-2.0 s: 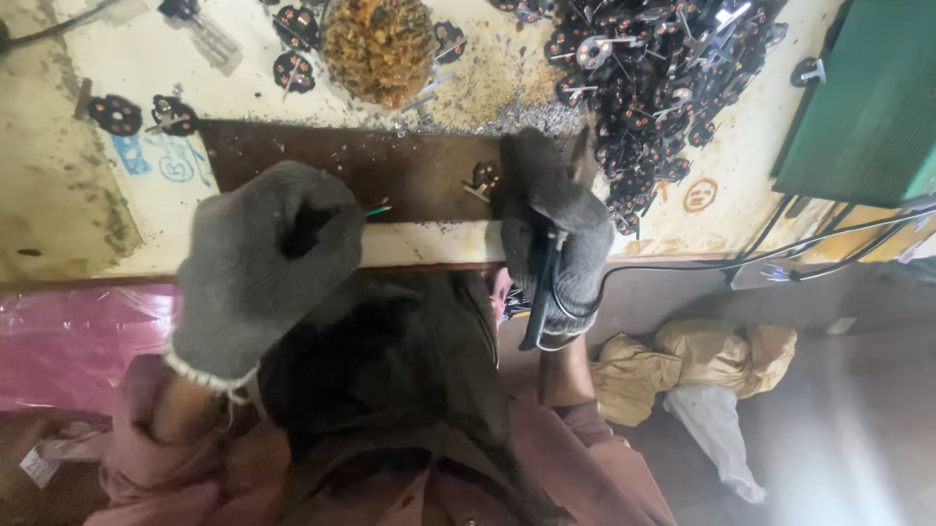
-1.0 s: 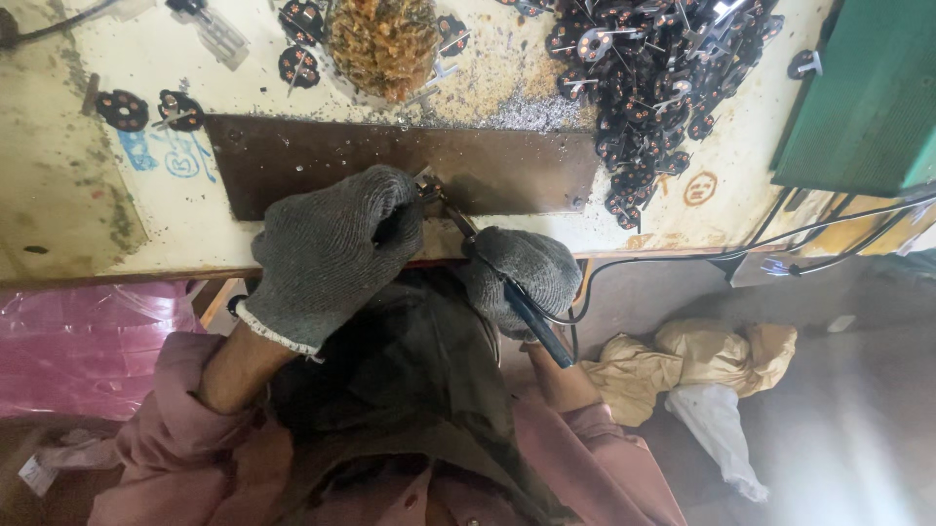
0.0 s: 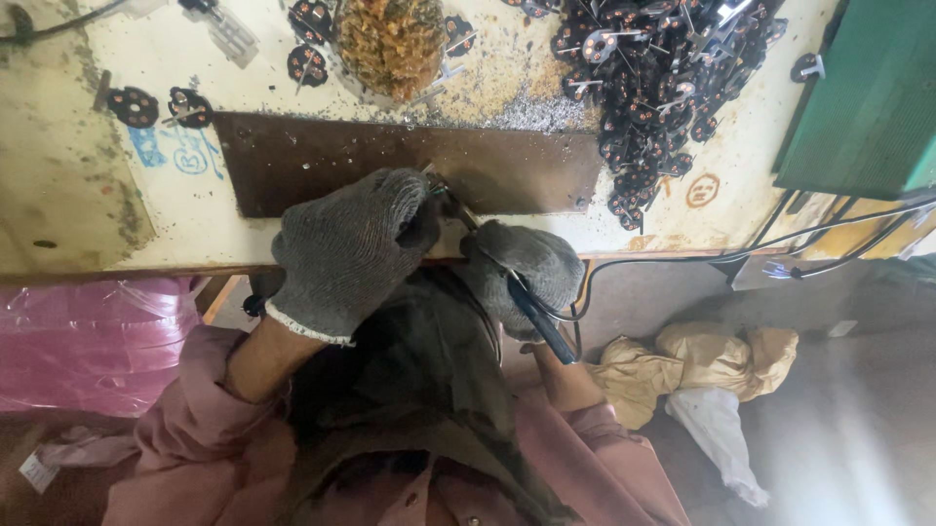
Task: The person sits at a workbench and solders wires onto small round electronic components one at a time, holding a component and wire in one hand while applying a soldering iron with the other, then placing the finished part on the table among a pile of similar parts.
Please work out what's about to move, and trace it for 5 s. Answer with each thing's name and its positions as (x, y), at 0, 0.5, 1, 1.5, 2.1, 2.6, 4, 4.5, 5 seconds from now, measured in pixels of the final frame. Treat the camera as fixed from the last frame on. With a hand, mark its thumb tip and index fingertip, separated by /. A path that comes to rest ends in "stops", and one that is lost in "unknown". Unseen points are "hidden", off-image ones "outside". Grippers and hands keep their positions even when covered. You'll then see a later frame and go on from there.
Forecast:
soldering iron with blue handle: (513, 281) (505, 278) (525, 272) (591, 308) (500, 247) (484, 266) (522, 267) (541, 254) (512, 268)
black cable with coloured wire ends: hidden hidden hidden (430, 212) (420, 215) (412, 217) (420, 248) (350, 79) (397, 235)
round black plug insert: (436, 186) (431, 184) (434, 193) (435, 202) (424, 205) (414, 207) (426, 209) outside (386, 192)
left hand: (431, 216)/(421, 185) (429, 225)/(417, 189) (428, 230)/(417, 204) (423, 223)/(420, 214) (436, 242)/(405, 226) (397, 230)/(388, 225) (415, 271)/(419, 265) (337, 98)/(330, 100) (398, 259)/(390, 242)
right hand: (471, 258)/(477, 237) (470, 252)/(475, 235) (479, 253)/(492, 233) (533, 235)/(570, 218) (474, 201)/(492, 162) (431, 249)/(442, 220) (449, 264)/(481, 226) (485, 216)/(501, 197) (464, 233)/(477, 210)

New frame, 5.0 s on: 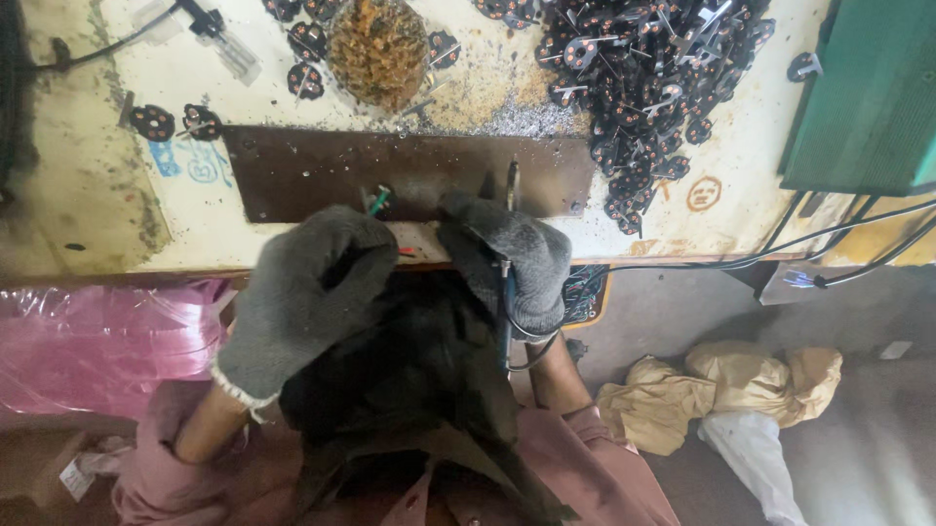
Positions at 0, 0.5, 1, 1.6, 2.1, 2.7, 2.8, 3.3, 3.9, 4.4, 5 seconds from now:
soldering iron with blue handle: (506, 272) (501, 256) (491, 257) (518, 281) (494, 304) (509, 294) (516, 295) (512, 293) (513, 297) (574, 306) (579, 204)
black cable with coloured wire ends: (388, 237) (423, 223) (426, 220) (427, 211) (430, 209) (434, 210) (434, 209) (434, 209) (434, 215) (406, 211) (368, 204)
round black plug insert: (379, 197) (432, 205) (439, 202) (432, 207) (433, 205) (436, 206) (438, 207) (437, 206) (437, 213) (411, 209) (372, 201)
left hand: (388, 260)/(381, 244) (415, 223)/(417, 209) (423, 229)/(419, 208) (419, 222)/(408, 218) (428, 227)/(414, 213) (429, 225)/(416, 216) (427, 225)/(416, 217) (427, 245)/(421, 220) (420, 236)/(417, 223) (397, 214)/(394, 213) (358, 204)/(358, 212)
right hand: (459, 238)/(470, 215) (457, 227)/(469, 200) (444, 244)/(461, 204) (471, 248)/(470, 233) (466, 274)/(464, 263) (476, 271)/(477, 254) (476, 269)/(477, 252) (475, 263)/(476, 251) (474, 261)/(476, 247) (523, 250)/(550, 236) (525, 144)/(556, 115)

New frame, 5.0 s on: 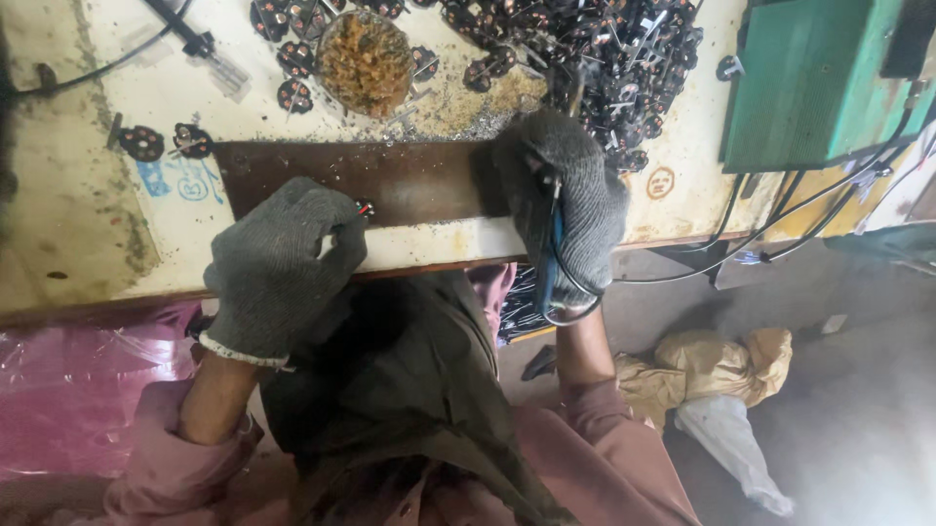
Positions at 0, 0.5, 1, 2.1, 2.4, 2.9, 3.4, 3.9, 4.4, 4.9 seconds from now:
soldering iron with blue handle: (557, 197) (462, 260) (476, 242) (509, 227) (501, 229) (513, 270) (495, 266) (512, 285) (500, 280) (511, 271)
black cable with coloured wire ends: hidden hidden hidden hidden hidden (419, 262) (394, 250) (418, 271) (417, 273) (426, 270)
round black plug insert: hidden (473, 181) hidden (453, 169) stops
left hand: (350, 213)/(351, 220) (350, 214)/(353, 217) (416, 251)/(409, 227) (150, 30)/outside (136, 241)/(110, 169) (398, 292)/(400, 272) (374, 274)/(377, 263) (403, 292)/(398, 274) (403, 295)/(404, 293) (411, 288)/(404, 275)
right hand: (503, 147)/(531, 119) (457, 239)/(451, 209) (455, 226)/(462, 196) (471, 193)/(483, 163) (462, 211)/(468, 188) (433, 267)/(417, 243) (447, 239)/(457, 216) (439, 259)/(464, 233) (456, 266)/(464, 243) (444, 276)/(488, 228)

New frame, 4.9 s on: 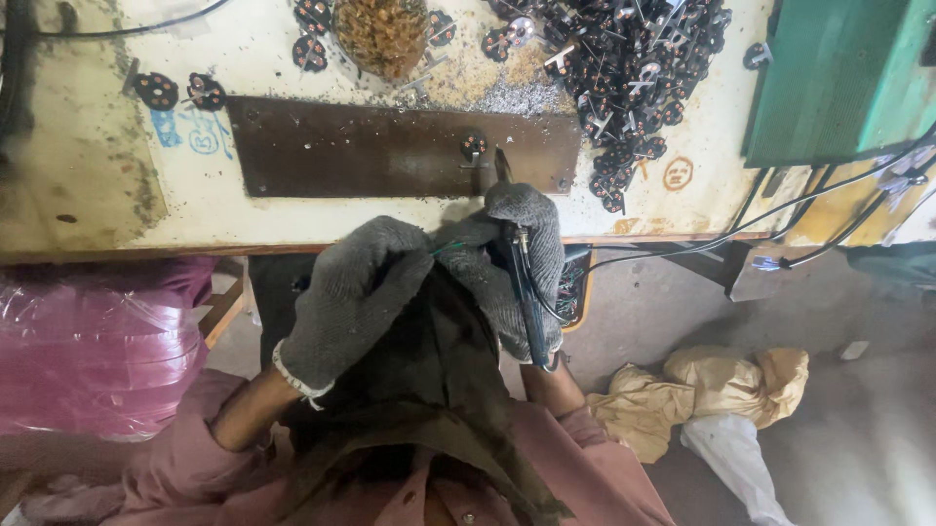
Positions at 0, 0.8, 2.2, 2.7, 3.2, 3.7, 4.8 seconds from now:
soldering iron with blue handle: (524, 256) (529, 211) (510, 264) (506, 267) (504, 268) (503, 261) (516, 233)
black cable with coloured wire ends: (437, 248) (350, 91) (421, 181) (426, 172) (426, 178) hidden (424, 186)
round black plug insert: (474, 146) (474, 146) (429, 165) (430, 163) (434, 169) (433, 170) (428, 177)
left hand: (421, 264)/(415, 251) (387, 80)/(366, 80) (419, 198)/(416, 175) (426, 190)/(417, 175) (424, 197)/(418, 172) (426, 200)/(419, 174) (418, 205)/(410, 195)
right hand: (455, 257)/(502, 211) (478, 194)/(512, 159) (468, 249)/(479, 218) (471, 250)/(478, 218) (473, 255)/(474, 226) (473, 249)/(472, 228) (492, 216)/(496, 203)

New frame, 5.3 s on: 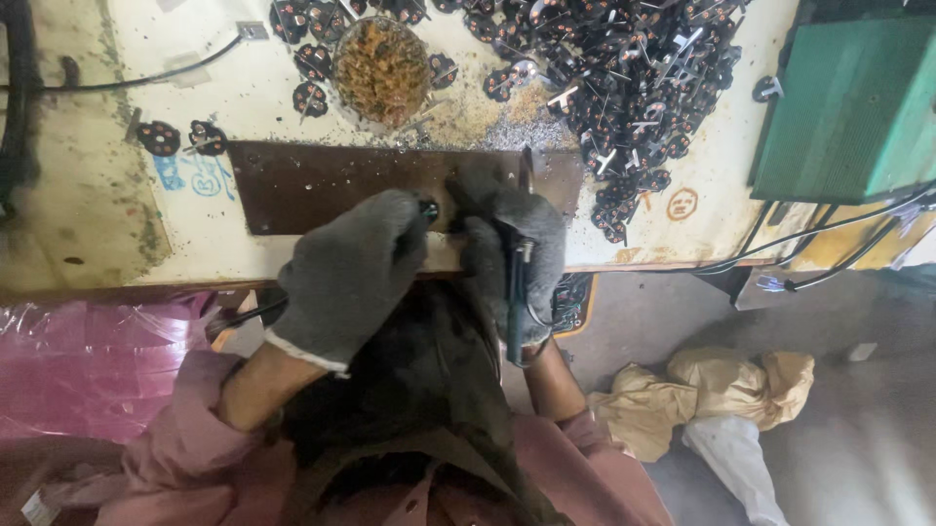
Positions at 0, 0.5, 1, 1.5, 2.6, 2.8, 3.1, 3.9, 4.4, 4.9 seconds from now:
soldering iron with blue handle: (521, 257) (469, 270) (495, 277) (513, 273) (515, 263) (537, 259) (530, 257) (489, 258) (489, 256) (511, 294)
black cable with coloured wire ends: (423, 210) (416, 220) (416, 249) (418, 259) (411, 244) (334, 139) (344, 74) (426, 220) (426, 213) (425, 209)
round black plug insert: (429, 210) (419, 210) (427, 210) (415, 222) (412, 213) (288, 96) (311, 45) (429, 208) stops
left hand: (423, 224)/(407, 199) (405, 225)/(400, 232) (399, 267)/(418, 229) (416, 273)/(412, 257) (416, 243)/(408, 234) (334, 144)/(322, 133) (367, 107)/(357, 85) (419, 225)/(416, 210) (420, 218)/(414, 207) (413, 219)/(411, 210)
right hand: (469, 226)/(471, 192) (426, 259)/(439, 222) (430, 255)/(448, 247) (439, 261)/(456, 238) (446, 252)/(492, 208) (464, 226)/(491, 208) (468, 224)/(487, 204) (449, 232)/(460, 198) (437, 236)/(460, 200) (469, 269)/(484, 225)

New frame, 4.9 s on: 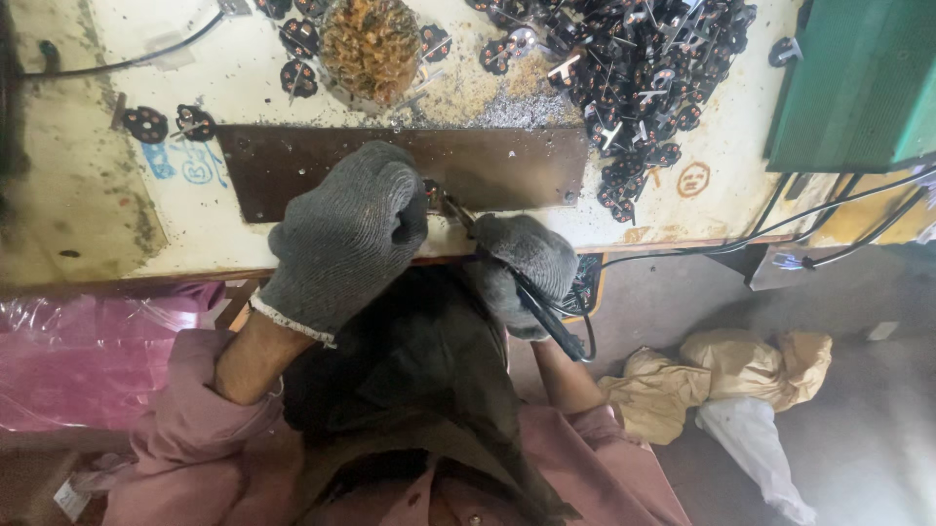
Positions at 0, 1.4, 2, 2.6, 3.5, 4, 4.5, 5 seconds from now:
soldering iron with blue handle: (516, 278) (499, 284) (505, 282) (492, 284) (569, 268) (482, 107) (518, 219) (501, 233)
black cable with coloured wire ends: (424, 191) (429, 193) (431, 193) (431, 192) (420, 193) (377, 187) stops
round black plug insert: (431, 191) (431, 189) (433, 190) (432, 190) (422, 191) (381, 189) stops
left hand: (412, 202)/(409, 193) (422, 197)/(409, 195) (419, 199)/(414, 194) (420, 200)/(416, 187) (409, 200)/(405, 187) (369, 193)/(364, 192) (368, 192)/(361, 189) (364, 203)/(361, 198)
right hand: (472, 253)/(486, 207) (468, 267)/(469, 245) (474, 268)/(474, 245) (466, 256)/(462, 250) (540, 240)/(556, 219) (462, 86)/(470, 42) (476, 183)/(500, 159) (491, 213)/(479, 166)

